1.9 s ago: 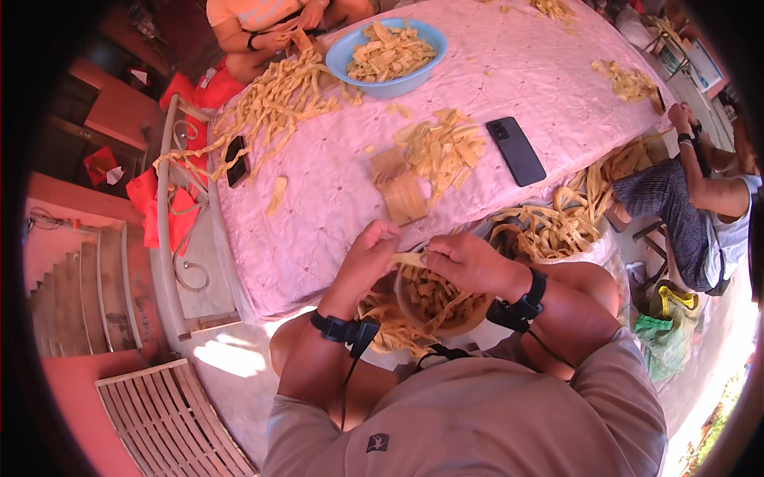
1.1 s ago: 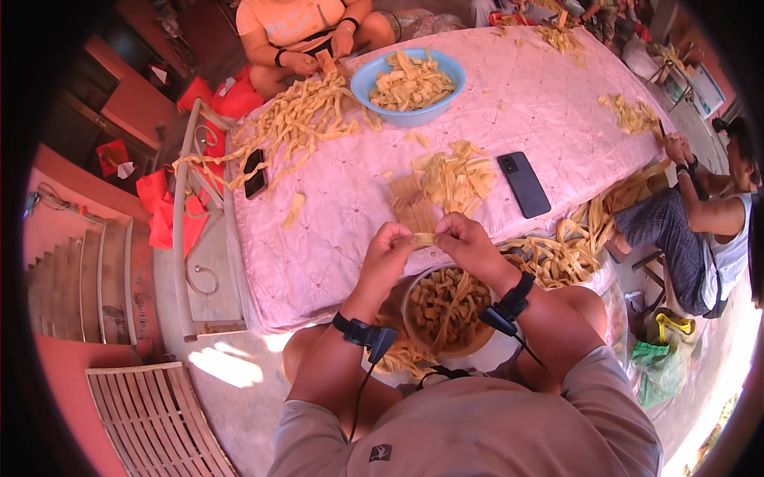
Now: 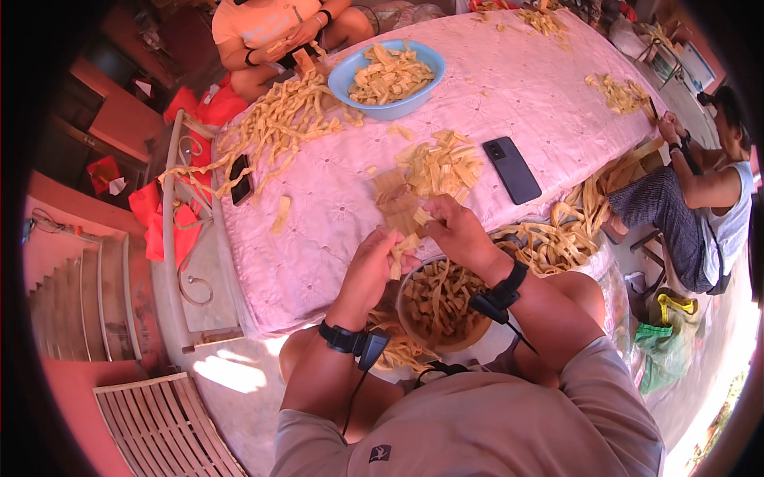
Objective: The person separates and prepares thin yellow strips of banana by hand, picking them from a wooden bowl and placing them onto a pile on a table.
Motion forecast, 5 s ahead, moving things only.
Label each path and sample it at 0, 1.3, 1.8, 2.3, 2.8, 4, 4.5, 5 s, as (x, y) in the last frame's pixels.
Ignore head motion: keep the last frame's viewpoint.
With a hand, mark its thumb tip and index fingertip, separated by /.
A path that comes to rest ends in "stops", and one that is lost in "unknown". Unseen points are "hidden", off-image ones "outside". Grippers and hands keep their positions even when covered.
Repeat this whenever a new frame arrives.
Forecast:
long thin yellow strip: (421, 217) (404, 244) (395, 268) (402, 241) (428, 239) (412, 239) (406, 240) (409, 244)
left hand: (391, 231)/(401, 237) (392, 244)/(418, 248) (392, 253)/(413, 246) (390, 256)/(403, 250) (421, 262)/(434, 263) (406, 250)/(409, 229) (404, 249)/(408, 237) (413, 257)/(420, 247)
right hand: (431, 221)/(430, 208) (427, 244)/(426, 242) (416, 258)/(409, 247) (426, 231)/(424, 233) (435, 216)/(434, 210) (428, 233)/(431, 231) (418, 252)/(423, 248) (424, 251)/(419, 237)

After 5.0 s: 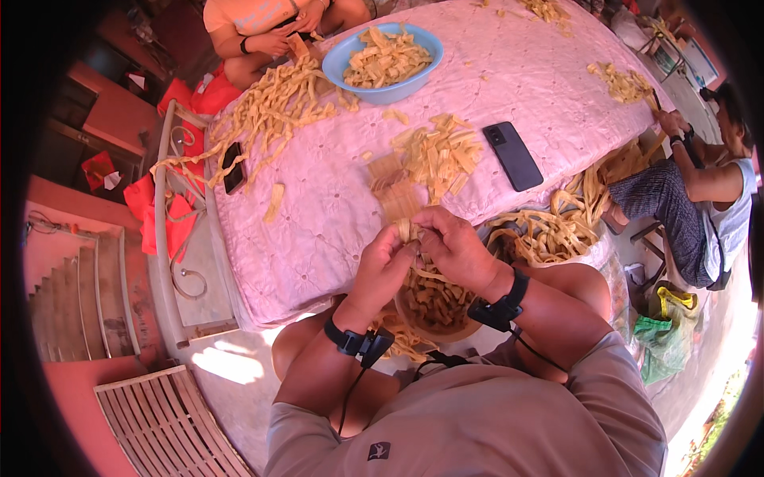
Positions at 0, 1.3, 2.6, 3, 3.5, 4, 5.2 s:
long thin yellow strip: (407, 231) (404, 242) (425, 266) (409, 226) (406, 263) (408, 255) (405, 204)
left hand: (411, 245)/(418, 235) (407, 241)/(409, 231) (415, 247)/(419, 242) (390, 235)/(391, 231) (411, 235)/(413, 237) (409, 238)/(412, 237) (391, 205)/(391, 204)
right hand: (423, 238)/(418, 224) (417, 242)/(410, 211) (415, 239)/(417, 231) (425, 231)/(424, 245) (418, 255)/(407, 259) (416, 255)/(415, 256) (422, 201)/(424, 193)

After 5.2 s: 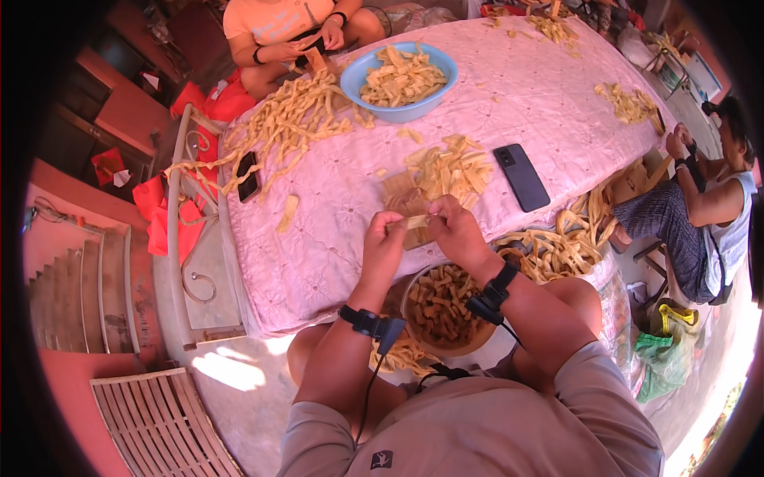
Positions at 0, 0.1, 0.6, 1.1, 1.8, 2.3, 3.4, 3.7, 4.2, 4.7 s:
long thin yellow strip: (417, 222) (417, 223) (432, 224) (429, 248) (464, 262) (443, 267) (439, 275) (447, 280) (439, 304) (453, 291)
left hand: (403, 222)/(403, 221) (402, 224)/(402, 224) (396, 245)/(405, 246) (446, 292)/(445, 272) (451, 306)/(468, 294) (431, 292)/(445, 269) (429, 290)/(433, 291) (442, 294)/(447, 281) (445, 298)/(457, 285) (446, 288)/(451, 264)
right hand: (433, 219)/(436, 212) (434, 220)/(436, 212) (445, 230)/(443, 215) (441, 257)/(434, 243) (475, 242)/(472, 245) (466, 261)/(456, 261) (459, 272)/(453, 269) (457, 269)/(453, 262) (443, 278)/(446, 277) (448, 271)/(438, 301)

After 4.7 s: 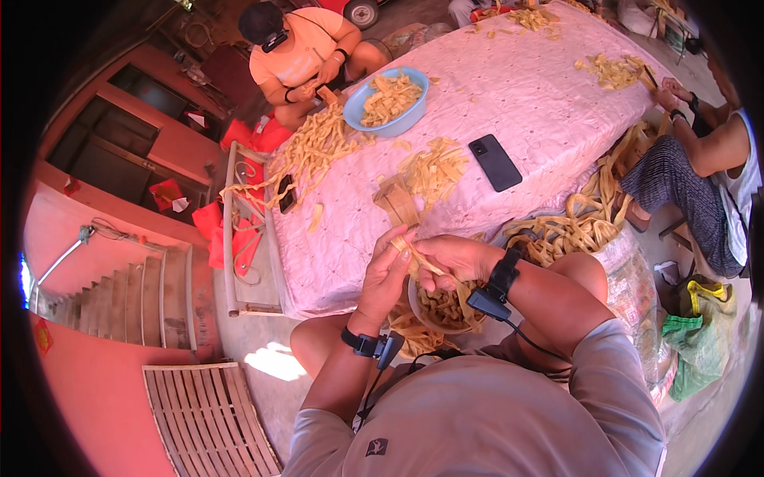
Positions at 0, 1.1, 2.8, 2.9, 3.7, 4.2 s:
long thin yellow strip: (418, 258) (400, 238) (401, 242) (401, 242) (407, 253) (400, 224)
left hand: (407, 253)/(414, 235) (398, 241)/(402, 227) (398, 244)/(398, 232) (398, 245)/(399, 232) (412, 243)/(417, 236) (380, 229)/(384, 223)
right hand: (412, 242)/(409, 267) (411, 240)/(411, 234) (410, 237)/(406, 229) (410, 238)/(405, 232) (409, 231)/(409, 233) (409, 230)/(409, 239)

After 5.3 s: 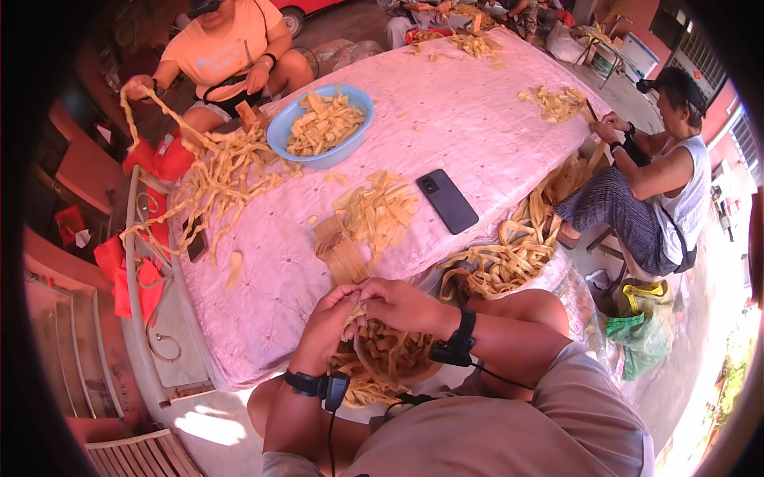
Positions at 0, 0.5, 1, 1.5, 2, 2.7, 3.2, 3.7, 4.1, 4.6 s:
long thin yellow strip: (356, 314) (346, 308) (354, 278) (350, 265) (356, 269) (367, 289) (359, 276) (348, 285) (352, 303) (356, 294)
left hand: (357, 294)/(364, 293) (339, 287)/(340, 283) (336, 272)/(336, 271) (336, 267)/(337, 265) (334, 272)/(337, 273) (373, 303)/(381, 285) (352, 305)/(356, 299) (341, 300)/(351, 285) (345, 296)/(357, 280) (341, 305)/(355, 306)
right hand: (364, 305)/(363, 303) (363, 308)/(363, 302) (367, 284)/(365, 275) (365, 261)/(364, 255) (373, 263)/(373, 258) (365, 278)/(354, 252) (378, 257)/(377, 256) (367, 285)/(364, 286) (359, 293)/(347, 286) (367, 291)/(366, 287)

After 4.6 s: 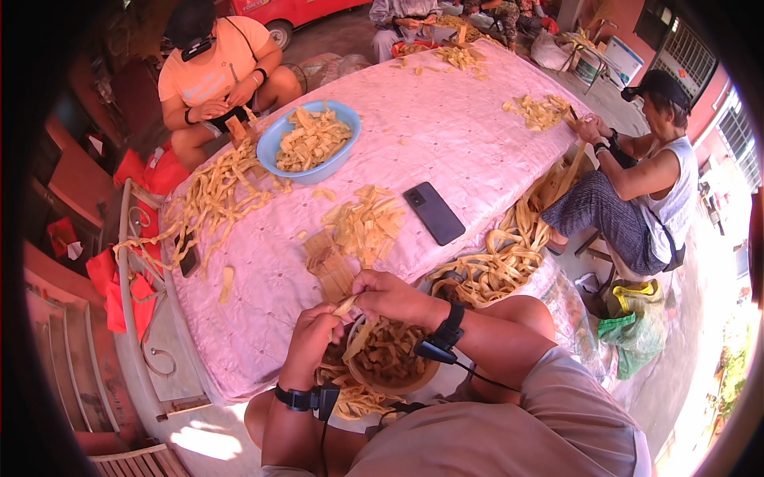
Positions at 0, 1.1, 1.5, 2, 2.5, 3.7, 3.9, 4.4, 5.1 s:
long thin yellow strip: (346, 306) (353, 303) (359, 311) (340, 297) (340, 299) (341, 311) (346, 310) (355, 300) (329, 299)
left hand: (332, 318)/(346, 318) (343, 304)/(351, 287) (349, 306)/(356, 289) (342, 304)/(348, 290) (346, 305)/(354, 297) (341, 309)/(337, 305) (346, 313)/(344, 300) (345, 309)/(354, 297) (332, 302)/(338, 291)
right hand: (357, 302)/(356, 299) (352, 288)/(351, 310) (351, 296)/(347, 311) (356, 297)/(356, 290) (357, 301)/(349, 290) (347, 302)/(344, 294) (349, 297)/(350, 298) (359, 282)/(360, 291) (350, 306)/(347, 304)

